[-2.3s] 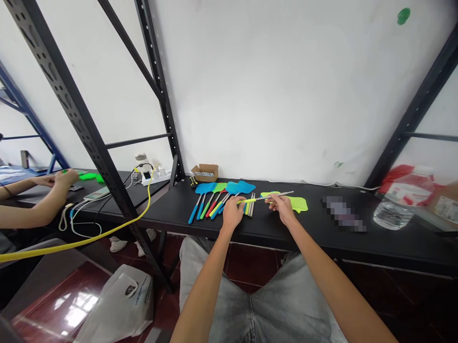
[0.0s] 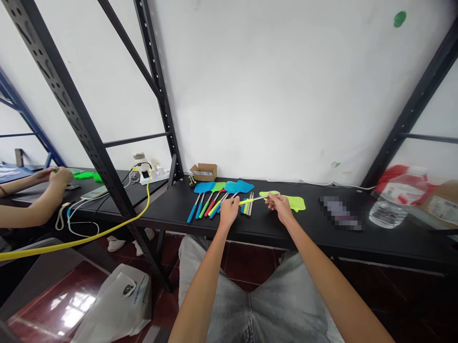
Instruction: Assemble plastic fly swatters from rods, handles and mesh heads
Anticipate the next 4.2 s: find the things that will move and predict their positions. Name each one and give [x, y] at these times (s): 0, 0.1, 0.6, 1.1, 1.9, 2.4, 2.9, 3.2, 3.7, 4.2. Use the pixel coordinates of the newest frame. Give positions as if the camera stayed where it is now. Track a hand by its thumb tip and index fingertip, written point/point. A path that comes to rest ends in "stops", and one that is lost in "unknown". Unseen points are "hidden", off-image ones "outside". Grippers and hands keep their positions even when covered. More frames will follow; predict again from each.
right hand: [268, 193]/[268, 199] [268, 193]/[267, 199] [267, 193]/[267, 200] [266, 195]/[264, 201] [267, 194]/[265, 199] [270, 193]/[269, 196] [269, 194]/[270, 200] [270, 192]/[269, 195] [287, 202]/[287, 198] [284, 205]/[297, 207]

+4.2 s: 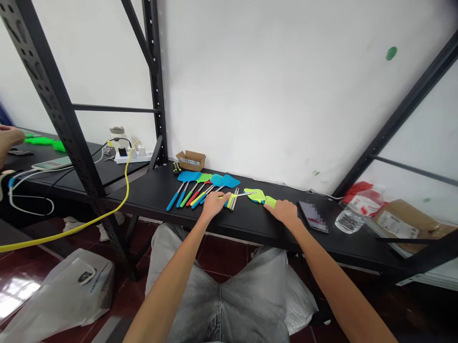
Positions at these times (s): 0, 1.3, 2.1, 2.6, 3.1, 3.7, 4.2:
yellow mesh swatter head: [271, 202] [273, 199] [285, 192] [282, 195] [276, 192] stops
right hand: [266, 205]/[277, 208] [274, 198]/[272, 202] [274, 196]/[278, 194] [275, 193]/[277, 196] [272, 195]/[273, 195] stops

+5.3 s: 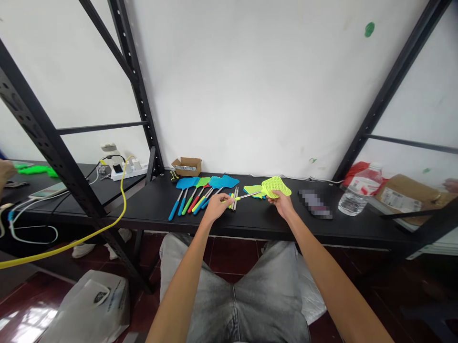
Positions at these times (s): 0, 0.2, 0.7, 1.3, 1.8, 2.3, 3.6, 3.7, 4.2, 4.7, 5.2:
yellow plastic handle: [232, 199] [231, 200] [230, 200] [232, 200] [232, 200] [229, 202] [229, 202] [229, 202] [228, 202] [229, 202] [215, 196]
metal rod: [250, 195] [249, 195] [248, 195] [248, 196] [247, 195] [244, 198] [244, 197] [244, 197] [243, 198] [243, 198] [220, 188]
yellow mesh swatter head: [276, 188] [276, 187] [275, 187] [274, 188] [273, 187] [272, 189] [266, 191] [265, 191] [264, 192] [265, 191] [228, 177]
left hand: [235, 199]/[232, 203] [235, 201]/[232, 202] [235, 201]/[232, 201] [234, 198]/[230, 207] [235, 199]/[231, 205] [235, 204]/[230, 203] [233, 205]/[227, 204] [233, 205]/[227, 204] [232, 205]/[226, 204] [233, 204]/[230, 201] [217, 198]/[222, 195]

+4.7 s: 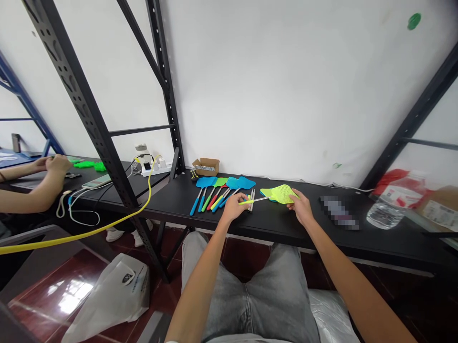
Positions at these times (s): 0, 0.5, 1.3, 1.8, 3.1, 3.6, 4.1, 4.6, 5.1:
yellow plastic handle: [246, 202] [233, 195] [238, 197] [238, 197] hidden hidden hidden hidden hidden
metal rod: [260, 199] [238, 188] [243, 190] stops
yellow mesh swatter head: [283, 194] [246, 178] [250, 181] stops
metal rod: [253, 200] [253, 200] [253, 200] [257, 202] hidden [278, 195] stops
metal rod: hidden [251, 198] [251, 198] [257, 199] [269, 199] stops
left hand: [251, 205]/[247, 202] [235, 197]/[239, 195] [247, 202]/[249, 199] [257, 211]/[259, 206] [249, 203]/[250, 199] [249, 204]/[252, 197] [245, 201]/[252, 193] [244, 203]/[251, 198] [243, 205]/[251, 200]
right hand: [289, 195]/[290, 189] [290, 194]/[291, 188] [288, 194]/[287, 190] [279, 199]/[276, 197] unknown

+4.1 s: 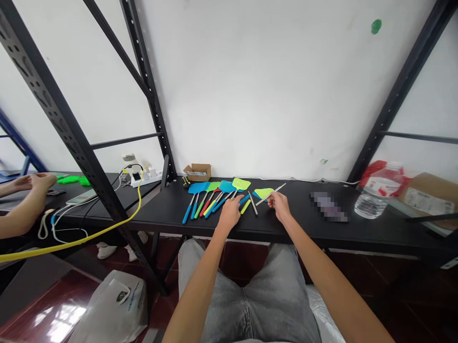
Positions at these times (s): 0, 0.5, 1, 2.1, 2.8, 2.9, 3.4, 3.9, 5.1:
right hand: [271, 193]/[271, 198] [270, 192]/[270, 195] [271, 192]/[271, 196] [269, 193]/[269, 197] [265, 192]/[265, 199] [264, 193]/[263, 200] [262, 193]/[261, 200] [269, 192]/[266, 193] [267, 192]/[265, 196]

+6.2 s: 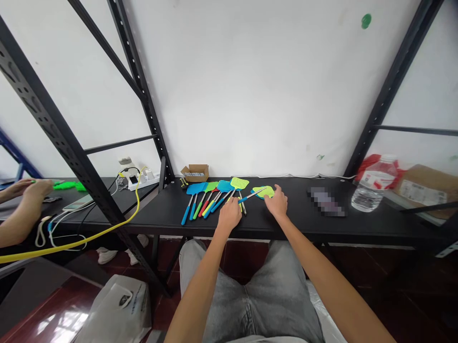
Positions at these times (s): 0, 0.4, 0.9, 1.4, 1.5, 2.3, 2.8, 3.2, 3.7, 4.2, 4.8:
blue mesh swatter head: hidden hidden hidden [258, 187] [258, 187] [263, 186] [272, 179] [275, 180] stops
right hand: [269, 193]/[275, 185] [259, 198]/[270, 183] [257, 195]/[269, 178] [259, 190]/[272, 177] [259, 189]/[272, 177] [269, 185]/[267, 192] [270, 186]/[274, 184] [274, 185]/[286, 180] stops

